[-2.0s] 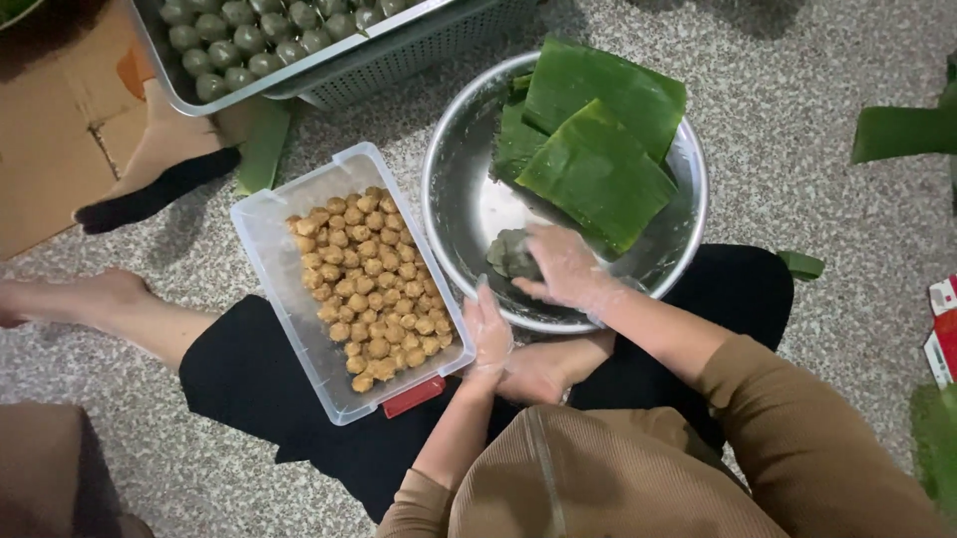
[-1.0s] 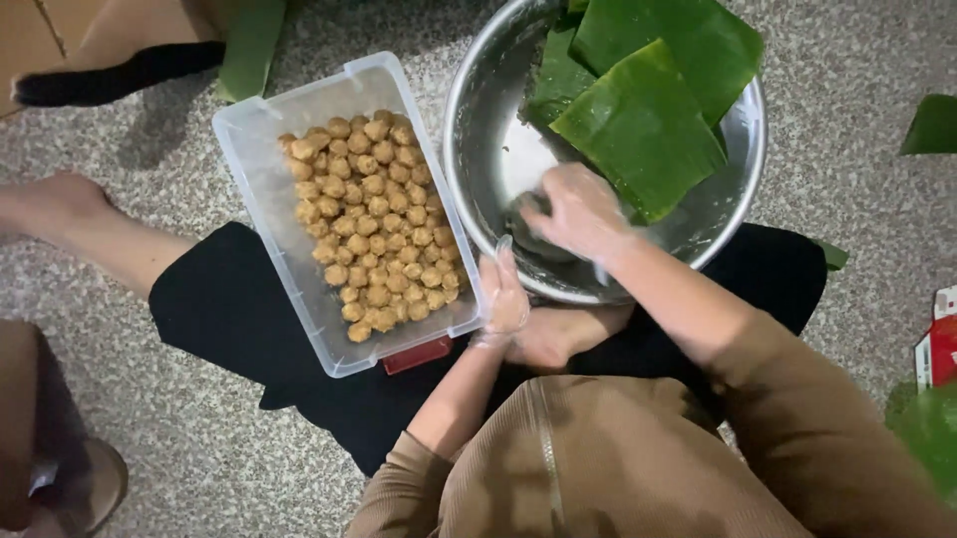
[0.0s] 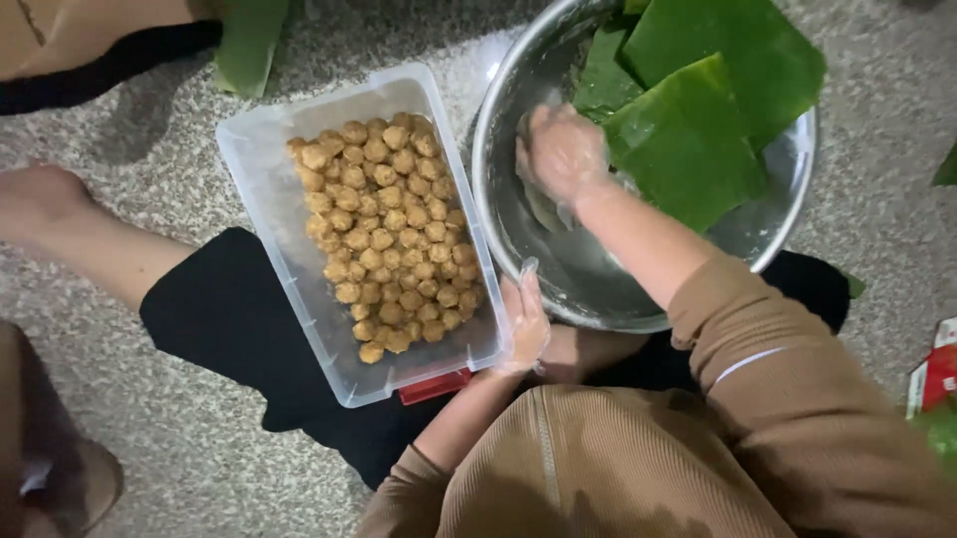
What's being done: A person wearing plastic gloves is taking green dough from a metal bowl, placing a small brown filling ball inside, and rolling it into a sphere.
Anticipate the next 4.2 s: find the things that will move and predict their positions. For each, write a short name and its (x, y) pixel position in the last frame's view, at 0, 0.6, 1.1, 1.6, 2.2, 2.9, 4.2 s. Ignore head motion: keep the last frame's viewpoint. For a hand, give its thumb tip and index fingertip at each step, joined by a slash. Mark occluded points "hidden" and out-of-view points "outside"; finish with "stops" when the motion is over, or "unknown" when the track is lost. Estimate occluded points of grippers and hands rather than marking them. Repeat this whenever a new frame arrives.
lump of gray-green dough: (550, 179) (591, 270) (567, 242) (602, 297) (585, 245) (604, 245) (597, 261)
left hand: (532, 275)/(531, 262) (524, 288)/(526, 270) (534, 300)/(533, 282) (521, 307)/(521, 291) (529, 301)/(525, 283) (519, 280)/(517, 269) (527, 286)/(523, 290)
right hand: (522, 142)/(547, 128) (574, 293)/(592, 241) (522, 202)/(541, 203) (575, 295)/(592, 262) (519, 229)/(540, 236) (526, 257)/(549, 246) (587, 293)/(636, 230)

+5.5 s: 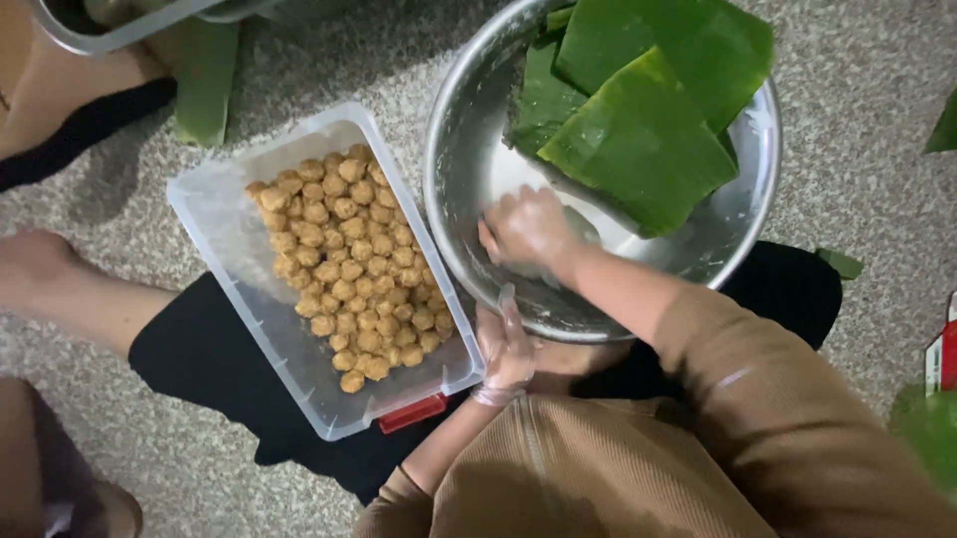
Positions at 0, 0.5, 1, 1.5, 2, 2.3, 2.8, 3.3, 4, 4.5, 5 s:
lump of gray-green dough: (550, 242) (549, 282) (563, 231) (550, 265) (571, 232) (553, 226) (569, 211) (564, 256) (555, 263) (552, 268) (547, 283)
left hand: (515, 298)/(503, 285) (506, 299)/(501, 286) (513, 295)/(499, 290) (496, 292)/(497, 274) (508, 287)/(486, 281) (508, 295)/(506, 282) (495, 297)/(495, 282) (495, 295)/(496, 282) (499, 289)/(495, 286) (499, 301)/(498, 280) (481, 288)/(479, 271)
right hand: (482, 228)/(505, 225) (523, 263)/(548, 256) (487, 238)/(510, 225) (512, 242)/(540, 247) (500, 222)/(521, 223) (491, 229)/(532, 209) (550, 192)/(567, 191) (541, 257)/(546, 241) (544, 265)/(525, 224) (522, 271)/(518, 263) (550, 273)/(504, 252)

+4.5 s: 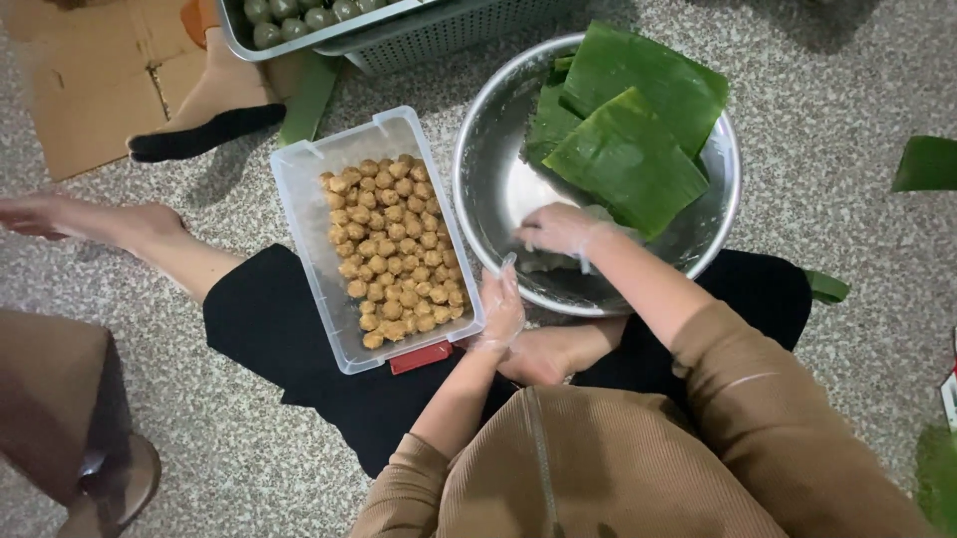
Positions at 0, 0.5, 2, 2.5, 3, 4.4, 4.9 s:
lump of gray-green dough: (556, 248) (549, 250) (544, 212) (582, 243) (571, 218) (560, 225) (571, 223)
left hand: (508, 271)/(509, 258) (494, 273)/(494, 261) (505, 266)/(490, 259) (507, 271)/(507, 264) (515, 259)/(512, 248) (512, 260)/(485, 260) (510, 267)/(490, 265)
right hand: (530, 246)/(527, 245) (552, 239)/(515, 221) (496, 198)/(508, 204) (539, 283)/(528, 238) (503, 207)/(523, 213) (603, 209)/(635, 234) (580, 232)/(610, 184)

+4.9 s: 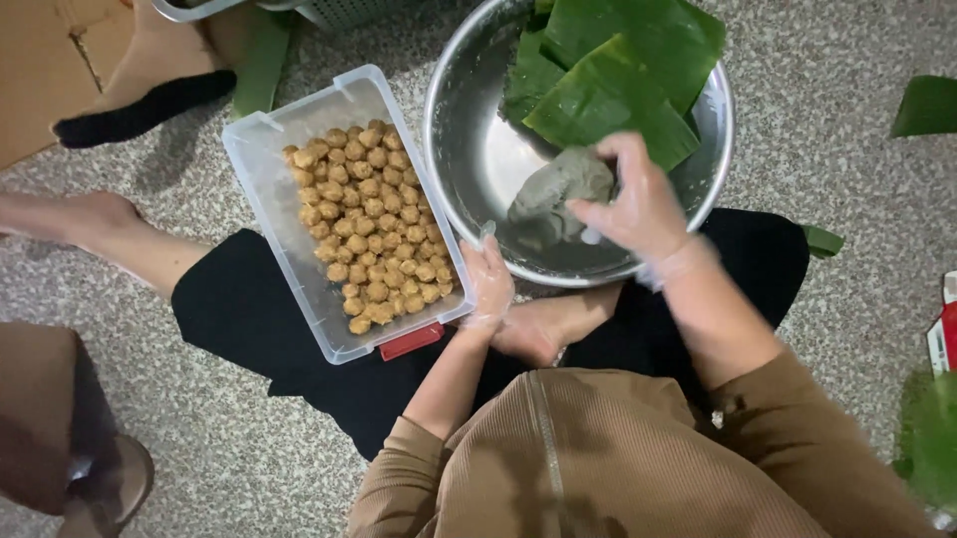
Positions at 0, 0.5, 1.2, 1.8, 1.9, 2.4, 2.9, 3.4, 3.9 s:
lump of gray-green dough: (559, 194) (535, 201) (523, 167) (561, 204) (560, 190) (543, 169) (576, 176) (563, 161) (547, 193)
left hand: (496, 241)/(474, 240) (496, 237)/(487, 238) (496, 222)/(491, 222) (491, 229)/(488, 224) (492, 221)/(489, 220) (492, 210)/(491, 211) (488, 210)/(490, 211) (499, 221)/(495, 219) (510, 240)/(478, 245)
right hand: (569, 204)/(599, 150) (498, 184)/(509, 165) (479, 139)/(496, 142) (530, 238)/(523, 204) (514, 229)/(516, 191) (486, 160)/(505, 166) (518, 211)/(527, 192) (492, 168)/(508, 159) (576, 146)/(589, 166)

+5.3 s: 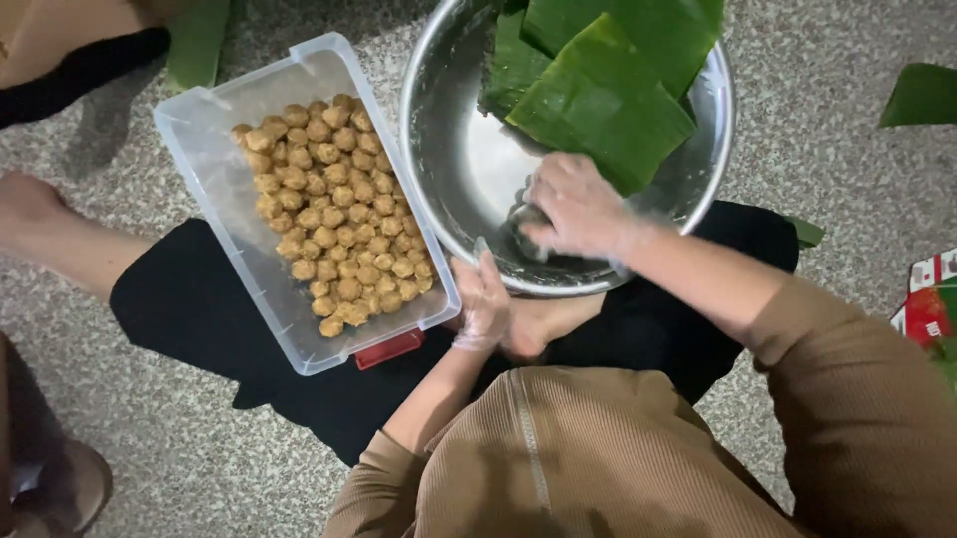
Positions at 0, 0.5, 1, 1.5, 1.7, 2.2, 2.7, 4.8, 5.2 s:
lump of gray-green dough: (547, 224) (538, 182) (521, 218) (530, 183) (521, 191) (528, 217) (584, 220) (564, 204) (544, 221)
left hand: (485, 256)/(484, 244) (496, 247)/(487, 241) (483, 250)/(469, 242) (496, 242)/(479, 241) (490, 247)/(480, 238) (488, 235)/(455, 232) (483, 253)/(473, 248) (480, 211)/(483, 191) (490, 238)/(492, 220)
right hand: (522, 227)/(536, 200) (466, 166)/(488, 159) (521, 214)/(538, 181) (458, 172)/(491, 152) (463, 172)/(454, 132) (514, 231)/(491, 191) (573, 233)/(588, 198) (552, 209)/(562, 189) (487, 231)/(497, 206)

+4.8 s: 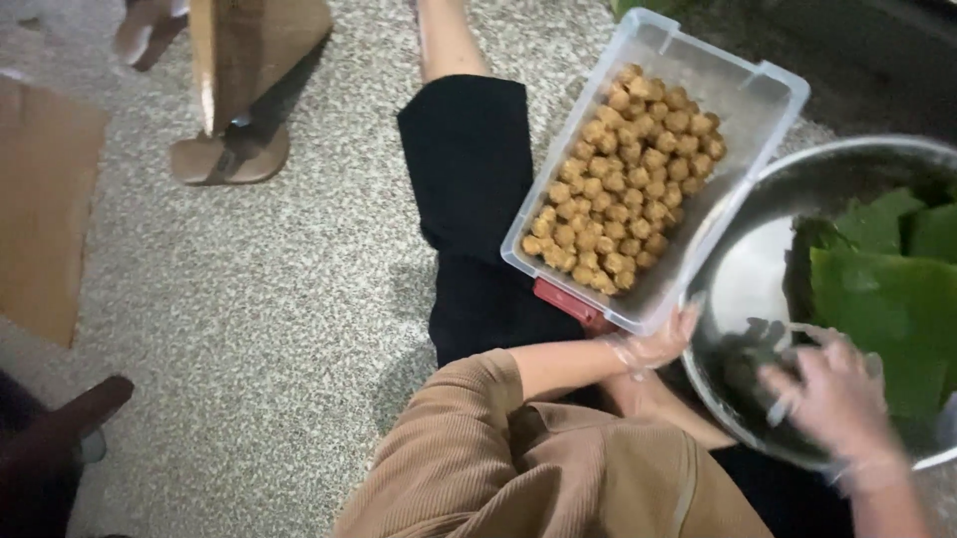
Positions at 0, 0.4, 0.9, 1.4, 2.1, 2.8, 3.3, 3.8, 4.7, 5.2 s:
lump of gray-green dough: (770, 381) (741, 373) (736, 326) (758, 364) (745, 355) (785, 423) (785, 352) (779, 360) (741, 358) (762, 410)
left hand: (675, 305)/(696, 296) (663, 330)/(681, 321) (689, 308)/(688, 288) (695, 320)/(696, 301) (664, 348)/(657, 336) (673, 337)/(654, 310) (668, 335)/(655, 314) (662, 337)/(650, 318) (669, 357)/(661, 349) (655, 328)/(641, 301)
right hand: (760, 373)/(778, 369) (689, 329)/(714, 322) (751, 343)/(787, 321) (743, 385)/(795, 336) (722, 310)/(744, 322) (734, 393)/(774, 397) (743, 290)/(747, 301) (733, 362)/(824, 375) (705, 310)/(715, 313) (768, 401)/(809, 395)

